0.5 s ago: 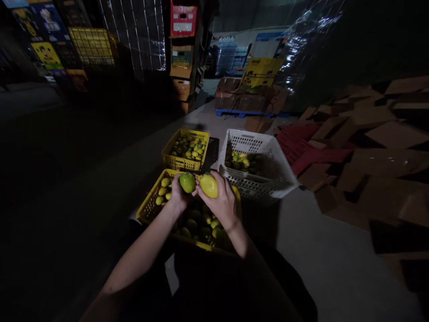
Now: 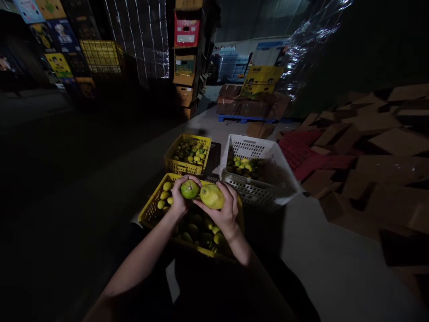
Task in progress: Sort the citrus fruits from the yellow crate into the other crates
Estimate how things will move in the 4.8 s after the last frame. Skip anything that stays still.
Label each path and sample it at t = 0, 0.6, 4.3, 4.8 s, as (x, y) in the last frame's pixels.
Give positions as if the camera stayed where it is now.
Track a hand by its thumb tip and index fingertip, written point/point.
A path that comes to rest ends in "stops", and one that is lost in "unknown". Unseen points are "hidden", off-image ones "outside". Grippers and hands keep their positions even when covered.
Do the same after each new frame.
left hand: (188, 176)/(196, 183) (187, 176)/(195, 178) (195, 228)/(194, 224) (194, 231)/(195, 229)
right hand: (198, 197)/(218, 182) (201, 190)/(209, 180) unknown

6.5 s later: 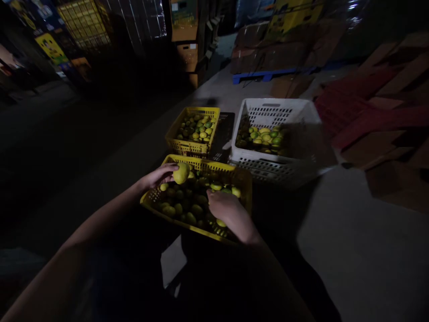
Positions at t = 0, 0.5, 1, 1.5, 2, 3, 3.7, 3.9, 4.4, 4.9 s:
yellow lemon: (181, 173) (159, 179) (167, 176) (172, 177) (189, 177) (184, 172) (186, 168) (185, 171) (188, 178) (190, 170)
green-and-yellow lemon: hidden hidden hidden (213, 181) (201, 180) (203, 182) (211, 169) (208, 174) (208, 178) (211, 172)
left hand: (179, 166)/(182, 168) (157, 171)/(160, 168) (164, 168)/(168, 165) (166, 171)/(170, 168) (185, 168)/(197, 177) (181, 167)/(191, 178) (196, 180)/(186, 158) (187, 167)/(190, 169) (183, 163)/(196, 176) (196, 179)/(187, 161)
right hand: (213, 200)/(209, 198) (227, 215)/(225, 212) (212, 207)/(213, 203) (212, 177)/(214, 180) (192, 184)/(199, 172) (193, 189)/(199, 178) (201, 178)/(214, 157) (200, 177)/(212, 166) (209, 166)/(206, 176) unknown

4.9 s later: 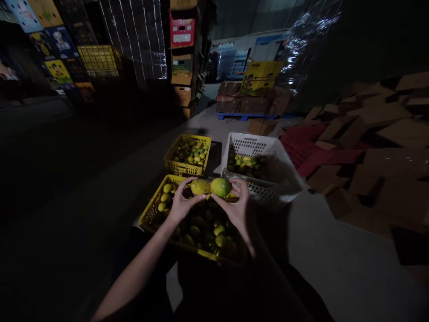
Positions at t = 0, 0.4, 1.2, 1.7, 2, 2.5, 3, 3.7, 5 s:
yellow lemon: (200, 187) (199, 183) (197, 187) (199, 182) (197, 183) (196, 186) (194, 192) (195, 189) (192, 261)
green-and-yellow lemon: (218, 190) (221, 185) (215, 186) (218, 185) (215, 185) (213, 189) (214, 194) (220, 191) (251, 201)
left hand: (206, 195)/(197, 180) (194, 187)/(191, 180) (199, 187)/(197, 184) (192, 183)/(192, 180) (194, 184)/(193, 180) (193, 182)/(194, 184) (191, 182)/(198, 183) (190, 181)/(193, 174) (185, 184)/(179, 177)

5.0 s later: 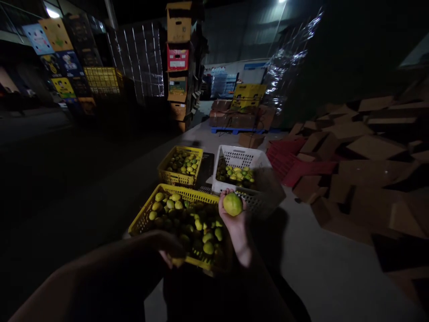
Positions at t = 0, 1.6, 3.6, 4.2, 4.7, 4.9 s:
smooth yellow lemon: hidden hidden (243, 193) (226, 205) (211, 202) (209, 195)
left hand: (174, 188)/(169, 183) (171, 233)/(173, 233) (201, 251)/(200, 247) (182, 179)/(189, 184) (175, 183)/(183, 186) (179, 187)/(183, 190)
right hand: (237, 196)/(235, 190) (239, 210)/(235, 207) (244, 189)/(237, 191) (229, 198)/(220, 206) (219, 193)/(209, 196) (214, 192)/(208, 195)

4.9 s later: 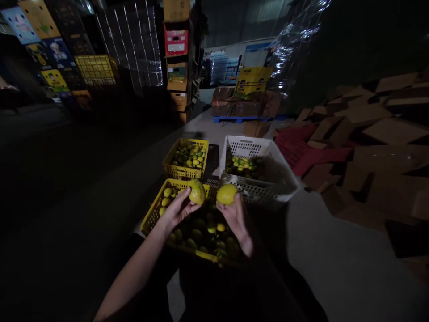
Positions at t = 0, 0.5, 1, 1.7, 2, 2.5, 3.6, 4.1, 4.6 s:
smooth yellow lemon: (227, 194) (221, 194) (220, 196) (212, 195) (211, 198) (212, 200) hidden (222, 200) (209, 198)
ridged yellow-green lemon: (196, 192) (201, 193) (200, 194) (197, 188) (195, 191) (199, 192) (192, 191) (194, 197) (202, 207)
left hand: (193, 186)/(196, 188) (201, 199)/(198, 187) (201, 201)/(199, 183) (190, 181)/(197, 182) (202, 187)/(201, 184) (196, 184)/(203, 188) (190, 181)/(196, 186) (191, 187)/(197, 184) (198, 194)/(201, 195)
right hand: (233, 190)/(225, 193) (215, 198)/(220, 187) (215, 202)/(219, 191) (220, 193)/(217, 193) (215, 196)/(213, 194) (213, 200)/(212, 196) unknown

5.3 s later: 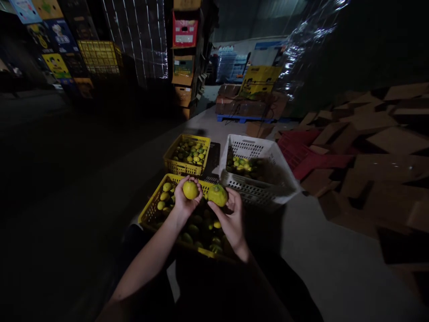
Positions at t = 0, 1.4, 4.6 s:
left hand: (192, 177)/(191, 179) (190, 183)/(194, 186) (172, 198)/(171, 196)
right hand: (209, 201)/(223, 189) (216, 196)/(218, 191) unknown

